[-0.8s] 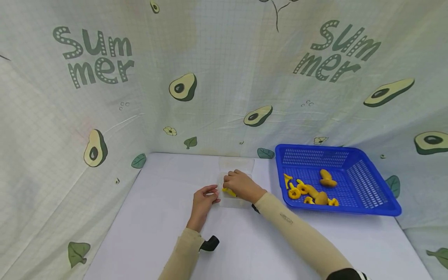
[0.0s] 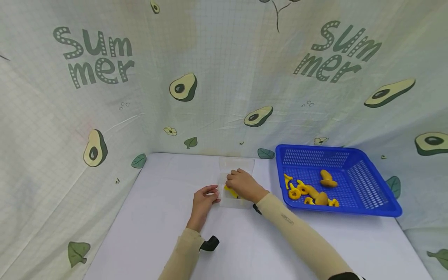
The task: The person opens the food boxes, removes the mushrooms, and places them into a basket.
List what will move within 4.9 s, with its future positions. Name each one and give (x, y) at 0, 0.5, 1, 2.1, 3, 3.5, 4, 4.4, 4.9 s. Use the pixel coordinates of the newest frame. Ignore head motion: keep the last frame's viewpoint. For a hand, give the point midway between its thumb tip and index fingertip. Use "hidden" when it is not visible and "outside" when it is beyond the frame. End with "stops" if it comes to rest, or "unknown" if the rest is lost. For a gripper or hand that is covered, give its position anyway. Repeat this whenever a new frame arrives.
yellow toy mushroom: (231, 191) (240, 185) (262, 185) (309, 182) hidden hidden hidden hidden hidden
right hand: (230, 189) (242, 185) (269, 188) (320, 185) (287, 190) (255, 194) (244, 193) stops

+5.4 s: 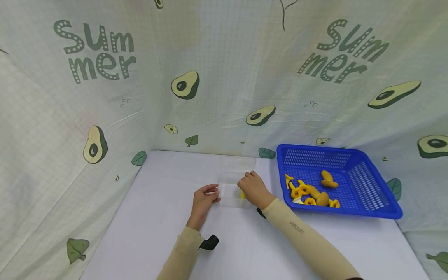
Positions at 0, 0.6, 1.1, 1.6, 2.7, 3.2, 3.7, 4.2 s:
pale yellow toy mushroom: (243, 195) (242, 195) (242, 192) (251, 185) (292, 183) (304, 182) (320, 182) (335, 186)
right hand: (246, 190) (243, 192) (243, 189) (256, 185) (302, 184) (314, 182) (329, 182) (344, 180)

